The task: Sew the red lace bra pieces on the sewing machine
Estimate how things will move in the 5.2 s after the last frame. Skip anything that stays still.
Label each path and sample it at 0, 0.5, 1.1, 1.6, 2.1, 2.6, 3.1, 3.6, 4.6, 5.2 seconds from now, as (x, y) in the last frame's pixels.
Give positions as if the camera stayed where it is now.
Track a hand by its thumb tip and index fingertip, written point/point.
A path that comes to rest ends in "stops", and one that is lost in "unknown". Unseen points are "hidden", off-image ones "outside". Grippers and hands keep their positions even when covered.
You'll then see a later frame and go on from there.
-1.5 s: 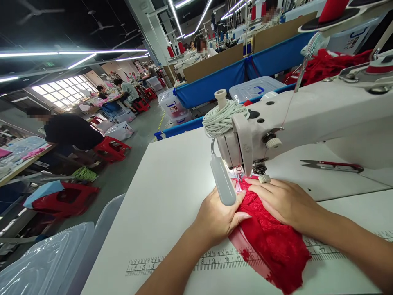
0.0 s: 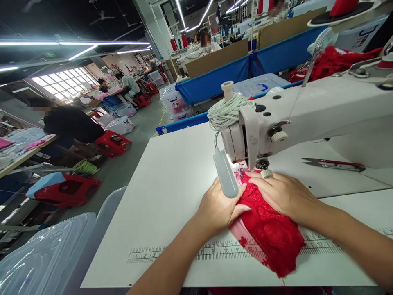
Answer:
red lace bra piece: (266, 225) (268, 225) (270, 226) (270, 227) (268, 224) (267, 218) (267, 219) (267, 210) (266, 209) (266, 195)
red lace and mesh bra piece: hidden hidden hidden hidden hidden (296, 274) (296, 274) (296, 274) (296, 274) (308, 283)
left hand: (253, 210)/(246, 186) (255, 216)/(245, 189) (252, 219)/(246, 192) (255, 225)/(248, 192) (255, 220)/(248, 188) (255, 218)/(246, 186) (252, 217)/(237, 210) (264, 237)/(249, 198) (243, 204)/(248, 200) (241, 194)/(241, 198)
right hand: (266, 187)/(254, 190) (260, 192)/(250, 187) (269, 195)/(253, 194) (267, 193)/(255, 194) (268, 190)/(254, 191) (262, 191)/(250, 186) (281, 215)/(260, 212) (271, 203)/(270, 209) (260, 196)/(261, 206) (265, 195)/(278, 204)

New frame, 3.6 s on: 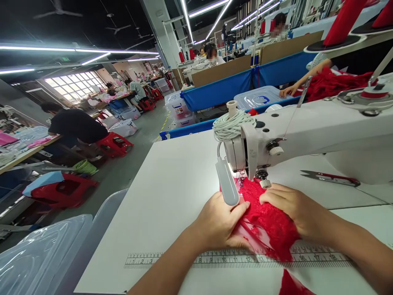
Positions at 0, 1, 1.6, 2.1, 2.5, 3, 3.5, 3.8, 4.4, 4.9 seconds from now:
red lace bra piece: (265, 220) (265, 219) (265, 205) (265, 199) (264, 197) (266, 198) (263, 212) (264, 217) (268, 223) (267, 223)
red lace and mesh bra piece: (294, 285) (294, 285) outside (308, 282) (286, 284) stops
left hand: (262, 246)/(248, 206) (242, 212)/(247, 209) (240, 202)/(240, 207) (252, 215)/(243, 204) (252, 200)/(239, 203) (250, 198)/(238, 201) (234, 204)/(236, 211) (238, 204)/(243, 210) (262, 250)/(250, 210) (257, 244)/(249, 209)
right hand: (269, 213)/(269, 219) (259, 205)/(260, 216) (263, 204)/(276, 214) (265, 199)/(278, 208) (267, 197)/(271, 201) (281, 194)/(271, 187) (268, 204)/(262, 193) (267, 203)/(262, 211) (262, 201)/(270, 212) (263, 202)/(259, 208)

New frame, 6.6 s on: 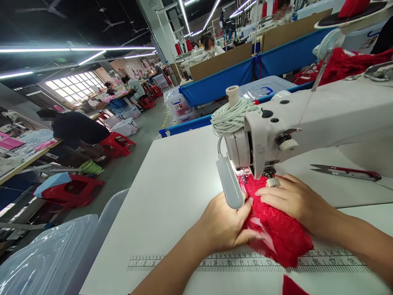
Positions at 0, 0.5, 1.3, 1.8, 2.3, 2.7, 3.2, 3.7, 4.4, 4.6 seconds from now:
red lace bra piece: (276, 222) (274, 222) (272, 218) (272, 219) (273, 219) (273, 216) (271, 213) (269, 212) (261, 205) (261, 198)
red lace and mesh bra piece: (293, 287) (293, 287) (293, 287) (293, 287) (293, 287) (293, 287) (293, 287) (293, 287) (293, 287) (314, 284)
left hand: (267, 241)/(251, 202) (267, 241)/(250, 200) (264, 232)/(250, 197) (266, 234)/(250, 208) (269, 241)/(253, 201) (273, 244)/(253, 201) (267, 235)/(251, 195) (271, 239)/(252, 202) (243, 206)/(247, 210) (242, 195)/(241, 206)
right hand: (272, 199)/(264, 205) (272, 198)/(266, 205) (270, 193)/(270, 203) (270, 196)/(265, 204) (271, 192)/(277, 205) (271, 191)/(278, 205) (270, 189)/(277, 203) (271, 193)/(265, 197) (279, 207)/(255, 202) (271, 204)/(269, 209)

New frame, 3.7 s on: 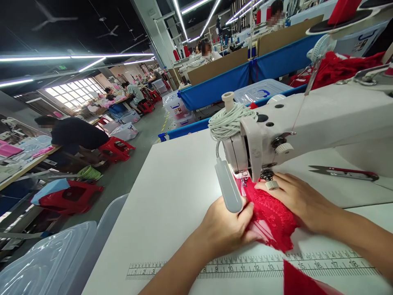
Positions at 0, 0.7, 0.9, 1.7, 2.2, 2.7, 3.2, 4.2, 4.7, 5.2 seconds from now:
red lace bra piece: (269, 215) (261, 208) (261, 201) (260, 194) (262, 197) (264, 187) (265, 203) (264, 211) stops
red lace and mesh bra piece: (304, 282) (304, 282) (315, 285) (327, 285) outside stops
left hand: (272, 243)/(252, 205) (243, 209)/(247, 214) (242, 198)/(241, 210) (253, 209)/(244, 208) (243, 193)/(237, 201) (255, 204)/(244, 200) (243, 200)/(245, 209) (272, 252)/(249, 201) (275, 247)/(251, 199) (268, 236)/(249, 197)
right hand: (271, 196)/(265, 200) (279, 209)/(255, 205) (271, 206)/(270, 212) (267, 197)/(268, 201) (274, 192)/(275, 197) (276, 179)/(272, 184) (278, 197)/(265, 201) (276, 196)/(272, 207) (275, 195)/(269, 203) (275, 192)/(276, 203)

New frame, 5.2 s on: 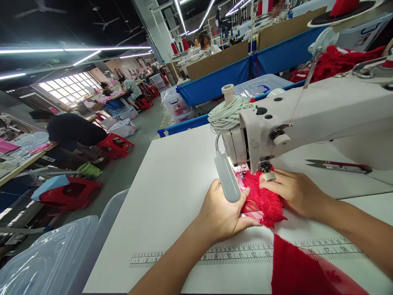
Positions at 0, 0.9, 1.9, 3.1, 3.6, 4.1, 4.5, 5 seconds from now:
red lace bra piece: (261, 201) (259, 203) (257, 201) (258, 201) (256, 182) (257, 182) (260, 193) (260, 200)
red lace and mesh bra piece: (302, 269) (302, 269) (302, 269) (302, 269) (313, 263) (302, 266) stops
left hand: (264, 225)/(247, 190) (267, 229)/(248, 193) (230, 201)/(244, 195) (231, 204)/(235, 212) unknown
right hand: (272, 185)/(273, 196) (275, 196)/(257, 199) (279, 195)/(259, 200) (276, 199)/(264, 207) (265, 183)/(268, 191) unknown

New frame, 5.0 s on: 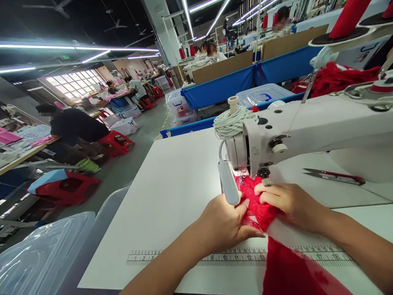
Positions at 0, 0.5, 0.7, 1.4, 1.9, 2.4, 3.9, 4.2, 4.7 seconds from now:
left hand: (268, 241)/(244, 207) (267, 239)/(243, 209) (268, 240)/(244, 211) (268, 240)/(239, 216) (268, 242)/(246, 207) (267, 236)/(249, 202) (262, 227)/(247, 194) (270, 240)/(247, 197) (264, 237)/(247, 197)
right hand: (279, 204)/(267, 209) (280, 199)/(266, 205) (281, 198)/(266, 204) (284, 192)/(265, 189) (275, 196)/(272, 207) (276, 195)/(272, 204) (277, 197)/(260, 197) (274, 195)/(266, 202) (275, 194)/(272, 202)

